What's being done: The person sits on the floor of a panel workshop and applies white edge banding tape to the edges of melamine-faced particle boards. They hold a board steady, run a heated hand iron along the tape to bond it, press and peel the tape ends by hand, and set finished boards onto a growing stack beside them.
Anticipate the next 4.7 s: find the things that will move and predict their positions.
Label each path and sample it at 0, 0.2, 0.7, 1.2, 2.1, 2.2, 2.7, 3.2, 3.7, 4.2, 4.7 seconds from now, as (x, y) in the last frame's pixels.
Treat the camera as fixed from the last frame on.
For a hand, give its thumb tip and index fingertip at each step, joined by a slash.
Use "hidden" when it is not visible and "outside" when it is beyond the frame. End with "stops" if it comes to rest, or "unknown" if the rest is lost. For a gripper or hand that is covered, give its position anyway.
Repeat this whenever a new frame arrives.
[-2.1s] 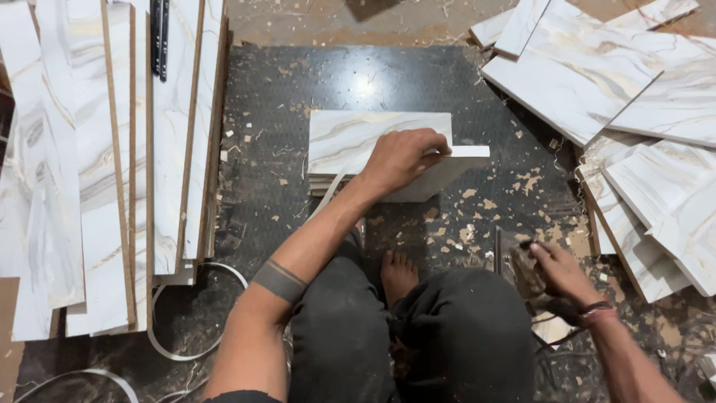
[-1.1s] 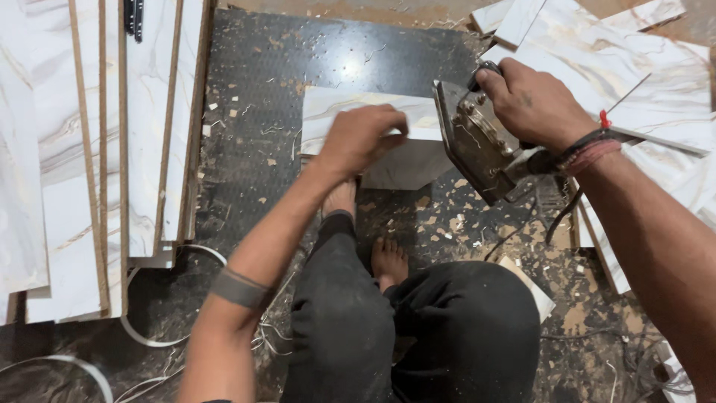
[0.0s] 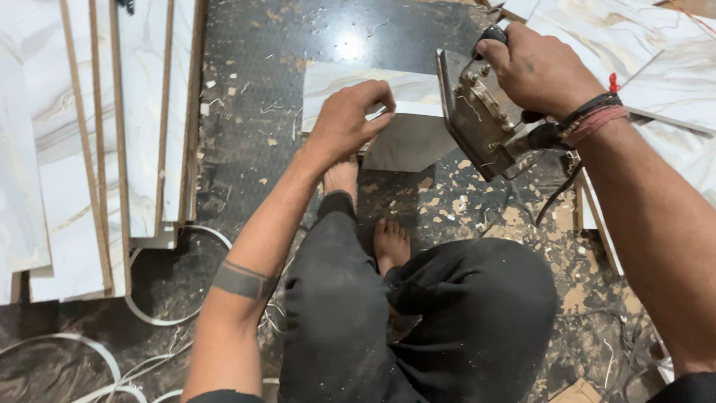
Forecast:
metal hand iron: (483, 114) (451, 109) (438, 99) (438, 97) (472, 108) (477, 109) (434, 105) (439, 100) (468, 101) (458, 104) (457, 108)
white marble-patterned board: (409, 137) (394, 141) (391, 143) (390, 142) (404, 136) (406, 136) (390, 142) (390, 143) (407, 140) (398, 141) (400, 140)
white edge banding tape: (412, 109) (393, 104) (333, 163) (383, 96) (383, 106) (385, 105) (232, 260) (237, 250) (405, 86) (398, 96) (387, 101)
left hand: (388, 116)/(386, 105) (389, 110)/(382, 97) (374, 100)/(371, 71) (375, 87)/(375, 78) (394, 112)/(394, 94) (392, 112)/(392, 95) (381, 105)/(373, 86) (392, 103)/(389, 97) (411, 100)/(406, 78) (393, 104)/(385, 91) (377, 124)/(368, 97)
right hand: (485, 46)/(508, 54) (447, 40)/(469, 53) (428, 26)/(446, 42) (426, 22)/(449, 37) (471, 36)/(495, 37) (477, 38)/(497, 47) (431, 36)/(444, 50) (438, 35)/(457, 38) (463, 38)/(489, 42) (457, 39)/(485, 46) (458, 41)/(482, 45)

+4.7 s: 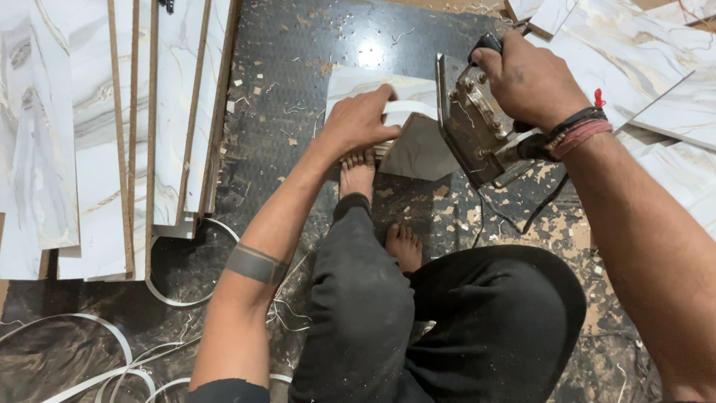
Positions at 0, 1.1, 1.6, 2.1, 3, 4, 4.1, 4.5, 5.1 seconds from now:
metal hand iron: (477, 119) (444, 118) (456, 116) (452, 118) (570, 138) (559, 347) outside (534, 387) (543, 266)
white marble-patterned board: (417, 147) (407, 155) (411, 155) (410, 155) (443, 145) (437, 142) (435, 141) (442, 142) (446, 151)
white edge banding tape: (407, 107) (265, 233) (279, 217) (295, 199) (422, 117) (375, 173) (373, 171) (382, 173) (345, 184)
left hand: (396, 130)/(388, 103) (403, 112)/(408, 109) (416, 112)/(414, 119) (406, 120)/(410, 111) (396, 129)/(403, 114) (388, 129)/(386, 124) (384, 129)/(382, 124) (397, 129)/(389, 121) (397, 139)/(396, 129)
right hand: (481, 53)/(505, 58) (448, 48)/(477, 55) (457, 52)/(487, 60) (449, 53)/(479, 56) (561, 82)/(573, 81) (560, 336)/(558, 345) (559, 378)/(562, 392) (539, 358)/(539, 366) (539, 211)/(552, 200)

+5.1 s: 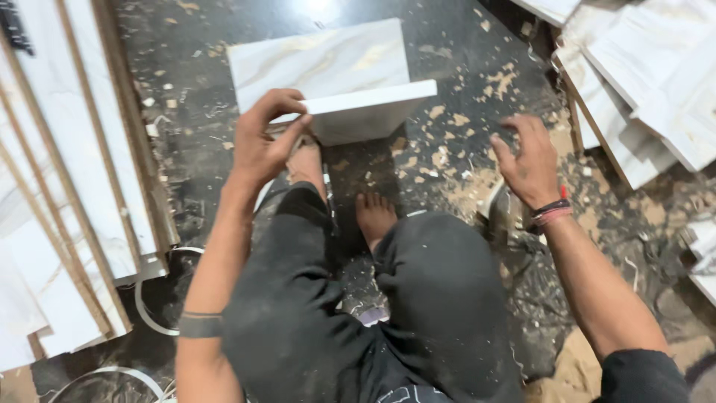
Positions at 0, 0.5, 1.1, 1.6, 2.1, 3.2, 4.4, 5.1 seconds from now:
white marble-patterned board: (364, 114) (350, 112) (349, 114) (357, 117) (357, 107) (368, 114) stops
white edge banding tape: (266, 188) (298, 105) (218, 241) (230, 225) (227, 227) (233, 224) stops
left hand: (306, 119)/(300, 109) (311, 106)/(304, 97) (315, 113)/(313, 91) (318, 108)/(317, 93) (317, 110)/(313, 90) (324, 117)/(317, 97) stops
right hand: (495, 140)/(505, 124) (380, 96)/(378, 77) (380, 101)/(373, 75) (274, 76)/(306, 80) (358, 31)/(372, 66) (388, 27)/(383, 58) (446, 80)/(463, 80) (467, 53)/(460, 76)

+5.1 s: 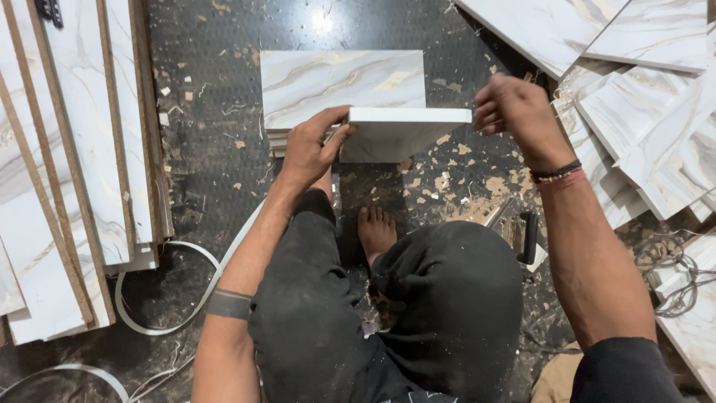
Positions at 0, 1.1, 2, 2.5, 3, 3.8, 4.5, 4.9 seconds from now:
metal hand iron: (516, 233) (516, 233) (516, 233) (516, 233) (516, 233) (516, 233) (510, 240) (517, 202)
white marble-patterned board: (401, 131) (391, 138) (382, 137) (435, 130) (397, 152) (405, 152) stops
white edge banding tape: (251, 224) (249, 222) (234, 248) (355, 133) (340, 154) (250, 179) (266, 171) (259, 173)
left hand: (352, 128)/(349, 109) (349, 129)/(348, 117) (344, 149)/(346, 129) (346, 145)/(342, 132) (320, 153)/(313, 151) (376, 161)/(378, 148) (372, 159)/(367, 154) (373, 158)/(368, 153)
right hand: (492, 88)/(482, 108) (311, 87)/(327, 77) (388, 122)/(396, 99) (484, 124)/(495, 104) (455, 155)/(468, 131) (410, 154)/(409, 144) (524, 206)/(519, 218) (539, 172)/(532, 187)

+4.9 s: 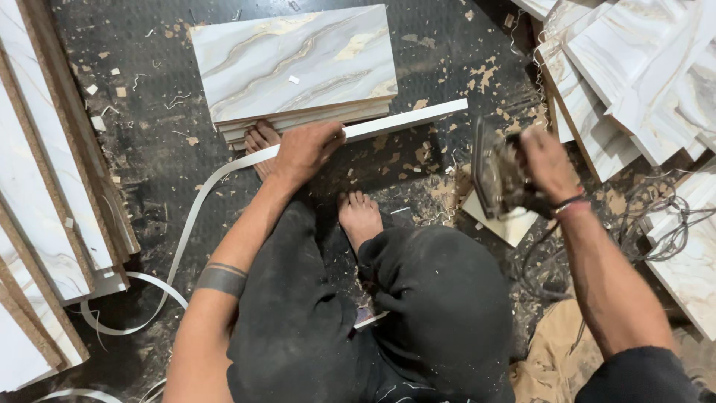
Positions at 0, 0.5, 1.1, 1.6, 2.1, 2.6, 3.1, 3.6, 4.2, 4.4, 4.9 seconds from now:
metal hand iron: (503, 171) (471, 114) (442, 111) (454, 106) (321, 140) (452, 98) (409, 109) (306, 141) stops
white marble-patterned board: (375, 130) (376, 126) (370, 129) (373, 127) (383, 122) (358, 131) (360, 132) (400, 119) (409, 116) (410, 116) (417, 113)
white edge banding tape: (215, 177) (215, 177) (211, 184) (209, 182) (188, 203) (194, 197) (194, 199) (184, 214) (181, 211) (194, 224) (206, 217)
left hand: (342, 141)/(336, 136) (340, 140)/(338, 133) (337, 137)/(331, 134) (337, 136)/(331, 132) (285, 151)/(282, 149) (288, 149)/(281, 148) (290, 149)/(284, 145) (273, 143)/(270, 137) (288, 139)/(281, 141) (284, 143)/(273, 136) (290, 143)/(289, 135)
right hand: (526, 133)/(519, 150) (480, 63)/(494, 75) (440, 64)/(454, 74) (456, 54)/(473, 71) (304, 96)/(332, 108) (454, 47)/(463, 61) (404, 63)/(416, 79) (285, 95)/(314, 100) (283, 94)/(310, 103) (282, 96)/(306, 107) (282, 99)/(302, 110)

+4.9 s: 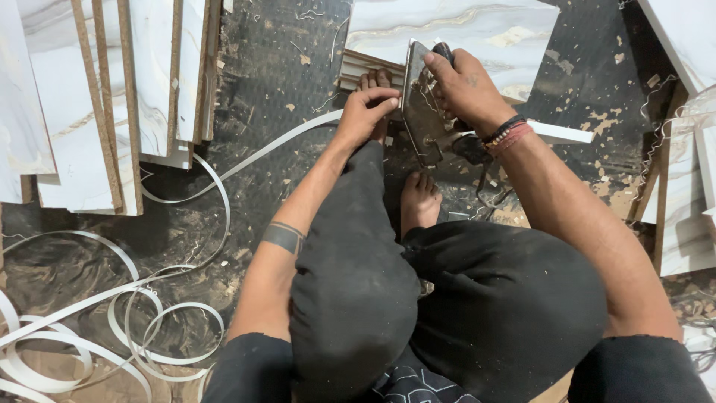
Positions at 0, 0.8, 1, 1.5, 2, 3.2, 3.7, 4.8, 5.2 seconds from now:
metal hand iron: (427, 105) (538, 120) (599, 135) (584, 257) (539, 339) (552, 222) stops
white marble-patterned board: (535, 129) (467, 119) (476, 120) (486, 123) (483, 122) (479, 119) (490, 121) (473, 123) (456, 122)
white edge banding tape: (286, 137) (296, 136) (301, 138) (295, 152) (284, 168) (265, 169) (288, 164) (299, 131) (307, 118)
left hand: (395, 103)/(397, 95) (399, 109)/(400, 94) (395, 107)/(396, 91) (392, 107)/(396, 92) (392, 104)/(394, 92) (389, 102)/(393, 91) (393, 105)/(397, 93) (397, 124)/(416, 93) (409, 111)/(421, 95)
right hand: (429, 56)/(436, 76) (548, 78)/(554, 88) (614, 89)/(618, 99) (586, 252)/(589, 248) (538, 318)/(534, 321) (600, 277)/(549, 287) (624, 184)/(620, 185) (466, 127)/(465, 108) (441, 136)/(465, 115)

